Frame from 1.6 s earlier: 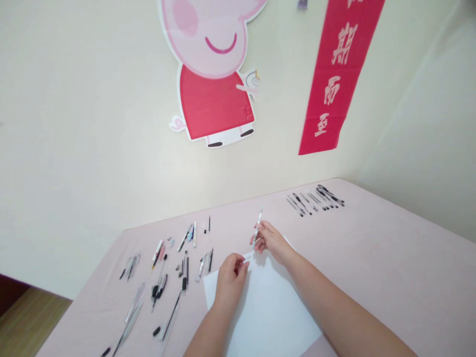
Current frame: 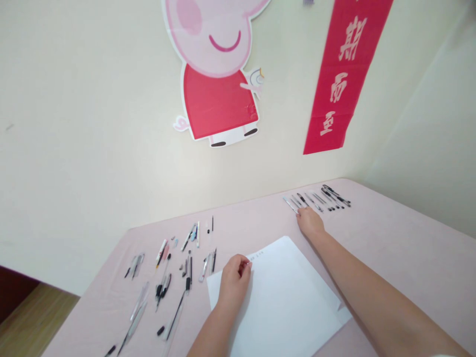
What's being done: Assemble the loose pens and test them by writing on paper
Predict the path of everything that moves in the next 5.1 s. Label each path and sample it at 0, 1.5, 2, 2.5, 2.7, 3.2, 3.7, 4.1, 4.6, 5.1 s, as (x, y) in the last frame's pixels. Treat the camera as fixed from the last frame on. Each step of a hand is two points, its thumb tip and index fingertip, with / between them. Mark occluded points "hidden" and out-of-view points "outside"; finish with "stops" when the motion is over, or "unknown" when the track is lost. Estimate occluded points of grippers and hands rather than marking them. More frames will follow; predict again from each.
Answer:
clear pen body with lilac end: (204, 270) (204, 270) (204, 270) (204, 270) (204, 270) (204, 270) (204, 268) (203, 266) (203, 264) (200, 261)
left hand: (249, 264)/(250, 267) (250, 266)/(251, 267) (250, 267)/(251, 267) (248, 266)/(252, 265) (247, 267)/(251, 268) (245, 263)/(248, 265) (204, 258)/(203, 258) (210, 261)/(207, 265) (203, 268)/(201, 268) (202, 262)/(204, 262)
right hand: (298, 214)/(299, 216) (300, 216)/(299, 212) (298, 215)/(299, 209) (251, 243)/(245, 241) (249, 252)/(244, 254) (252, 256)/(248, 259) (253, 258)/(248, 262) stops

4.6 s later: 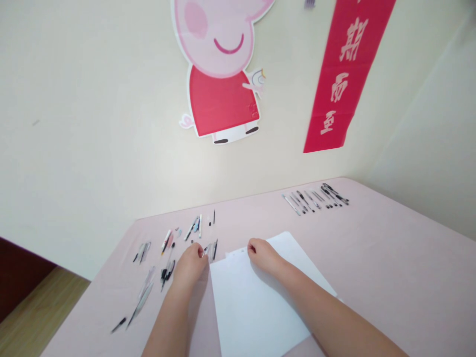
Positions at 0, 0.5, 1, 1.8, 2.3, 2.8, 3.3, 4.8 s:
white paper sheets: (268, 297) (268, 297) (268, 297) (268, 299) (284, 299) (280, 295) stops
clear pen body with lilac end: (204, 252) (201, 249) (200, 248) (200, 247) (202, 251) (200, 249) (202, 247) (224, 247)
left hand: (203, 255)/(202, 256) (203, 250)/(204, 250) (202, 246)/(201, 248) (202, 248)/(202, 248) (206, 252)/(206, 253) (196, 247)/(200, 243) (204, 250)/(205, 243) (233, 245)/(232, 241)
right hand: (252, 250)/(248, 254) (252, 250)/(248, 254) (251, 251)/(247, 254) (223, 262)/(220, 258) (236, 262)/(234, 262) (233, 257)/(229, 257) (232, 255)/(229, 254) (233, 251)/(222, 242)

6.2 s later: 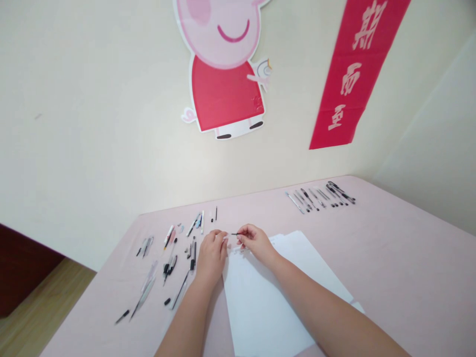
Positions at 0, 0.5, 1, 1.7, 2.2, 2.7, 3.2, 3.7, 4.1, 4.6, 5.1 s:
clear pen body with lilac end: (226, 239) (229, 240) (211, 241) (214, 245) (217, 249) (224, 246) stops
black ink refill: (218, 246) (218, 246) (218, 246) (218, 244) (225, 239) (241, 232) (244, 224) (232, 235) stops
left hand: (225, 241)/(229, 235) (229, 244)/(234, 237) (213, 238)/(214, 234) (215, 252)/(216, 251) (219, 247)/(219, 247) (229, 245)/(227, 244) stops
right hand: (237, 237)/(238, 235) (236, 239)/(233, 238) (236, 239)/(233, 233) (237, 240)/(232, 237) (235, 240)/(234, 239) (242, 225)/(241, 230) (250, 217)/(247, 221) (235, 231)/(232, 233) (235, 231)/(230, 234) (234, 231)/(231, 236) (235, 231)/(233, 237)

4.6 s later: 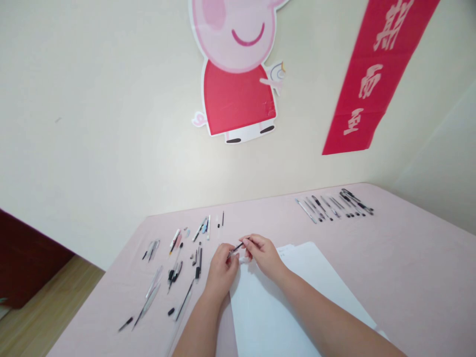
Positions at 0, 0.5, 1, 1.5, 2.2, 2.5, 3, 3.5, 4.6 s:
clear pen body with lilac end: (232, 252) (232, 253) (226, 253) (205, 252) (210, 251) (218, 248) (221, 249) (222, 250) (212, 248)
black ink refill: (239, 246) (238, 247) (234, 244) (209, 236) (217, 235) (226, 236) (230, 239) (231, 239) (220, 234)
left hand: (236, 255)/(238, 254) (235, 256)/(237, 255) (231, 253)/(232, 252) (212, 247)/(212, 243) (216, 244)/(218, 243) (222, 245)/(225, 245) (226, 248)/(228, 247) (226, 248)/(229, 247) (218, 244)/(221, 244)
right hand: (243, 240)/(240, 246) (244, 240)/(241, 246) (240, 246)/(236, 235) (239, 254)/(233, 253) (235, 236)/(229, 235) (244, 225)/(242, 223) (242, 225)/(240, 223) (238, 230)/(236, 226) (226, 252)/(224, 250)

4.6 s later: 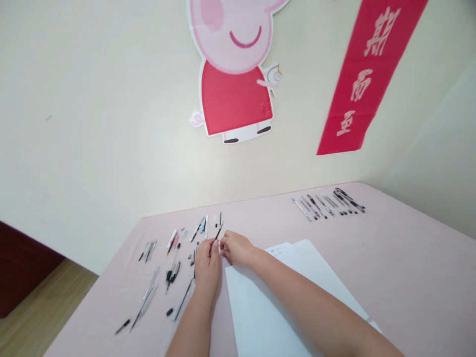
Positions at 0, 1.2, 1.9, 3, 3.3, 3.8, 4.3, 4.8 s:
clear pen body with lilac end: (210, 248) (224, 249) (227, 248) (229, 250) stops
black ink refill: (219, 233) (234, 238) (236, 241) (239, 243) stops
clear pen barrel tube: (221, 247) (251, 225) (241, 239) (243, 241) stops
left hand: (216, 244)/(219, 244) (228, 248)/(231, 247) (230, 250)/(234, 247) (232, 251)/(235, 247) (233, 252)/(235, 247) stops
right hand: (224, 252)/(222, 250) (255, 223)/(255, 222) (245, 237)/(243, 235) (247, 236)/(250, 242) (248, 235)/(254, 248) (248, 235)/(254, 248) stops

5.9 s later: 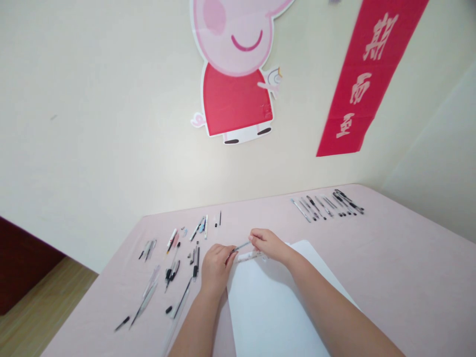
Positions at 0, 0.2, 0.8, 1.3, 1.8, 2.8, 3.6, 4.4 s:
clear pen body with lilac end: (232, 251) (231, 251) (230, 254) (233, 251) (233, 251) (234, 254) (241, 257) (261, 263)
black ink refill: (242, 245) (241, 245) (241, 246) (243, 244) (244, 244) (246, 245) (248, 246) (261, 254)
clear pen barrel tube: (246, 242) (245, 243) (245, 242) (247, 241) (248, 241) (251, 241) (252, 240) (261, 247)
left hand: (236, 252)/(237, 249) (234, 251)/(236, 248) (238, 254)/(236, 248) (237, 252)/(239, 250) (237, 253)/(240, 249) (240, 254)/(240, 252) (247, 256)/(248, 256) (232, 256)/(235, 249)
right hand: (250, 238)/(255, 246) (250, 238)/(255, 246) (249, 237)/(254, 246) (251, 236)/(257, 245) (251, 237)/(258, 245) (255, 238)/(258, 243) (253, 252)/(244, 241) (267, 259)/(257, 253)

